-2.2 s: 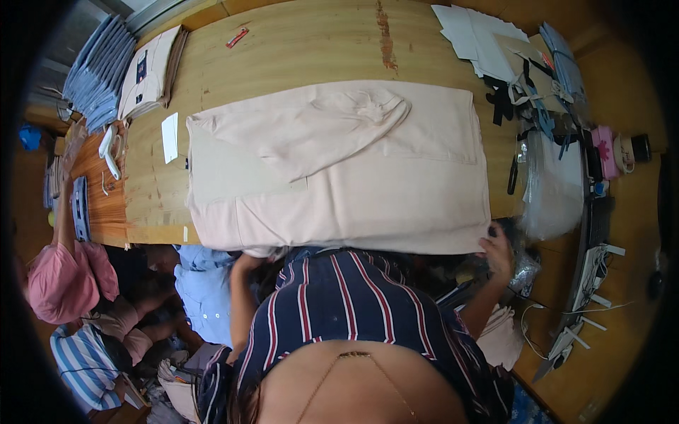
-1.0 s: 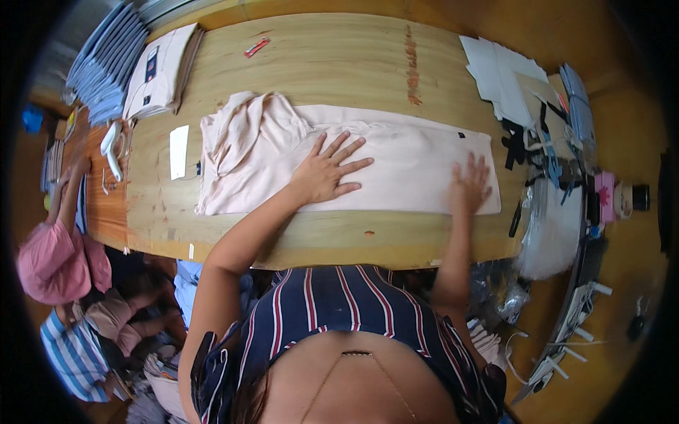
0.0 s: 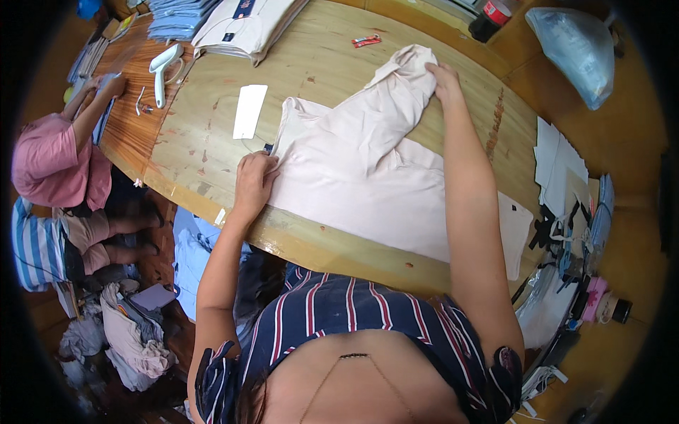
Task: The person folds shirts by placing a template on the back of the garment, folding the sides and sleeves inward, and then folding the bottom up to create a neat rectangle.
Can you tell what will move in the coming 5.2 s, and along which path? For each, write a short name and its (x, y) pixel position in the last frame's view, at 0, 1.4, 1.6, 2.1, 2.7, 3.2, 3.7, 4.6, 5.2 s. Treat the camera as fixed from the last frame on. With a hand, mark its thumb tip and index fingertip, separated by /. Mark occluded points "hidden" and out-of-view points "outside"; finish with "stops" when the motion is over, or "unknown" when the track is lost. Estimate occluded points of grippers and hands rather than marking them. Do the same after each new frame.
pale pink shirt: (387, 191) (416, 199) (405, 186) (396, 204) (389, 205) (382, 193) (395, 220) (379, 216) (381, 216)
left hand: (275, 171)/(273, 160) (350, 185)/(370, 164) (456, 248)/(477, 230) (461, 198)/(458, 203) (441, 291)/(463, 262) (450, 273)/(457, 261) (340, 210)/(336, 197) (331, 156)/(334, 150) (344, 156)/(327, 150)
right hand: (423, 62)/(427, 59) (502, 261)/(515, 269) (496, 261)/(505, 263) (453, 262)/(459, 253) (470, 249)/(475, 230) (486, 247)/(479, 224) (421, 164)/(425, 156) (439, 163)/(435, 158) (429, 162)/(443, 157)

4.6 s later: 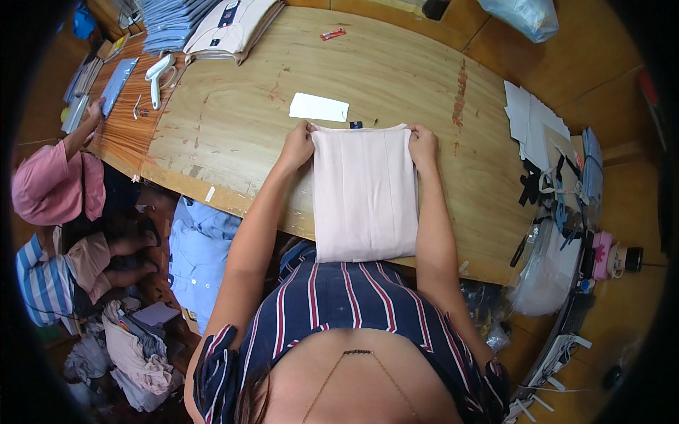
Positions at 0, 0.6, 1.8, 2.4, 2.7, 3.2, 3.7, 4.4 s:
pale pink shirt: (364, 193) (365, 192) (381, 176) (375, 178) (376, 178) (376, 181) (255, 23) (236, 18)
left hand: (311, 135)/(313, 131) (322, 134)/(306, 130) (330, 236)/(346, 223) (320, 253)/(339, 240) (325, 220)/(309, 194) (330, 222)/(306, 179) (198, 72)/(200, 51) (232, 31)/(235, 22)
right hand: (413, 132)/(409, 130) (403, 131)/(416, 126) (425, 221)/(409, 203) (422, 183)/(413, 178) (430, 181)/(437, 167) (402, 226)/(395, 214) (279, 55)/(279, 52) (369, 182)/(375, 157)

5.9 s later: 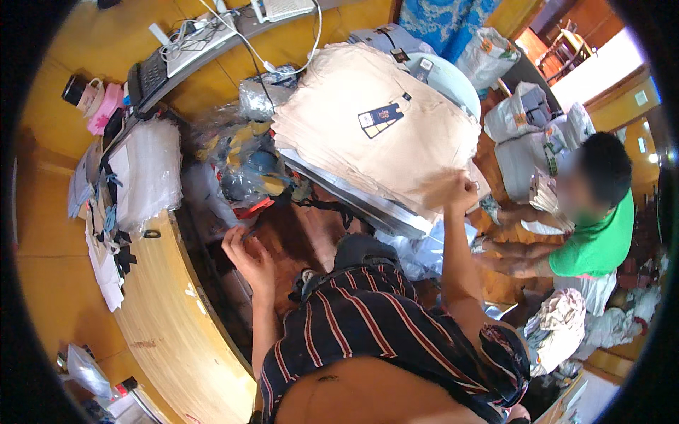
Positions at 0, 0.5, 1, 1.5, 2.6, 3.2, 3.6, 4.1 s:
pale pink shirt: (377, 127) (235, 241) outside (195, 413) (205, 374) (205, 374) (213, 378) (214, 395)
small red packet: (192, 422) (192, 422) (192, 422) hidden (185, 407) (142, 391) (146, 399) (146, 399)
left hand: (254, 239)/(242, 226) (221, 326)/(217, 326) outside outside (192, 410)/(191, 410) (149, 394)/(145, 394) (250, 413)/(243, 420) outside
right hand: (451, 174)/(451, 174) (294, 238)/(280, 233) (173, 200)/(170, 200) (111, 304)/(98, 297) (183, 329)/(177, 336) (185, 330)/(177, 335) (168, 310)/(156, 305) (191, 375)/(191, 377)

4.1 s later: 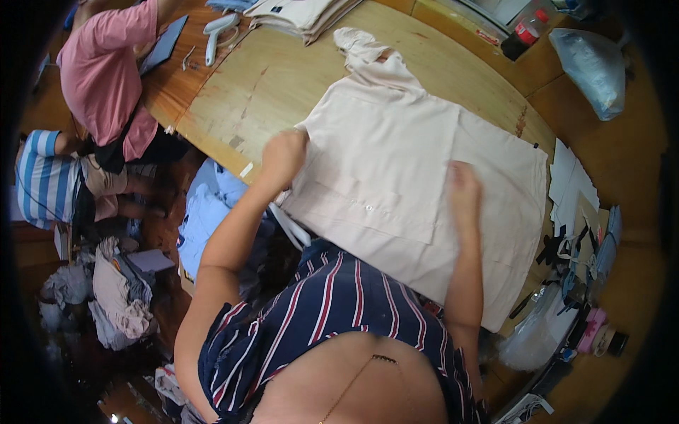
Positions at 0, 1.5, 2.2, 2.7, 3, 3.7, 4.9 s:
pale pink shirt: (414, 185) (433, 221) (433, 219) (443, 210) (465, 224) (487, 269) (431, 215)
left hand: (311, 147)/(303, 143) (343, 205)/(342, 192) (333, 194)/(329, 177) (349, 185)/(343, 168) (396, 188)/(387, 176) (352, 315)/(351, 291) (283, 101)/(284, 94)
right hand: (452, 180)/(451, 172) (386, 198)/(388, 189) (377, 204)/(381, 197) (383, 203)/(391, 186) (413, 191)/(415, 174) (554, 208)/(554, 202) (509, 221)/(523, 212)

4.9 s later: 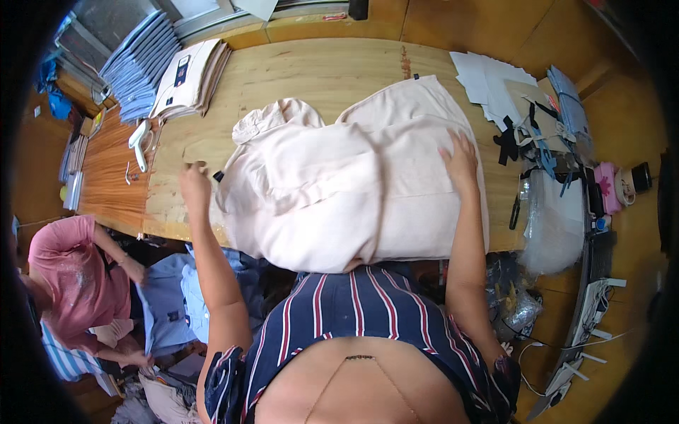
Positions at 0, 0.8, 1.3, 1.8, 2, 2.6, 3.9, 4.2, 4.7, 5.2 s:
pale pink shirt: (355, 185) (372, 204) (364, 41) (340, 110) (366, 128) (361, 154) (363, 164) stops
beige cardboard template sheet: (528, 103) (528, 103) (528, 103) (528, 103) (528, 103) (528, 103) (528, 103) (528, 103) (532, 102) (512, 55)
left hand: (203, 170)/(202, 164) (255, 197)/(258, 199) unknown
right hand: (443, 147)/(451, 130) (491, 125)/(496, 119) unknown

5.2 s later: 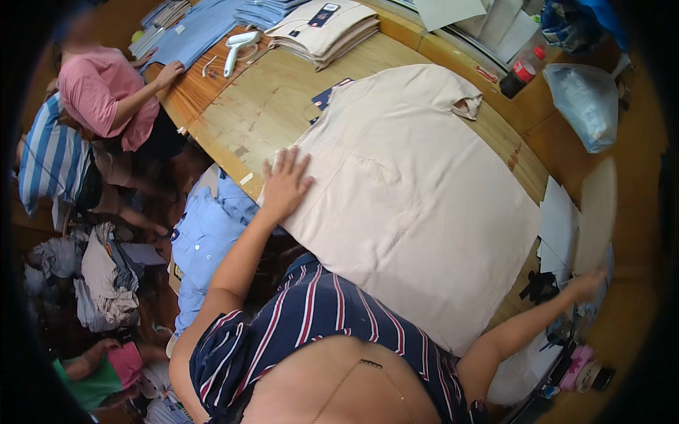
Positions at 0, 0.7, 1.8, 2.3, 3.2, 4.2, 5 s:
pale pink shirt: (408, 201) (408, 201) (408, 216) (395, 232) (396, 231) (394, 225) (388, 228)
beige cardboard template sheet: (596, 217) (353, 169) (351, 183) stops
left hand: (312, 180)/(310, 156) (297, 173)/(298, 158) (382, 80)/(379, 71) (321, 106)/(330, 104) (297, 181)/(312, 165) (298, 161)/(326, 136) (278, 235)/(274, 233)
right hand: (599, 270)/(605, 266) (418, 165)/(422, 159) (529, 214)/(534, 207) (532, 290)/(535, 283) (405, 111)/(418, 110) (455, 240)/(458, 227) (435, 348)/(447, 343)

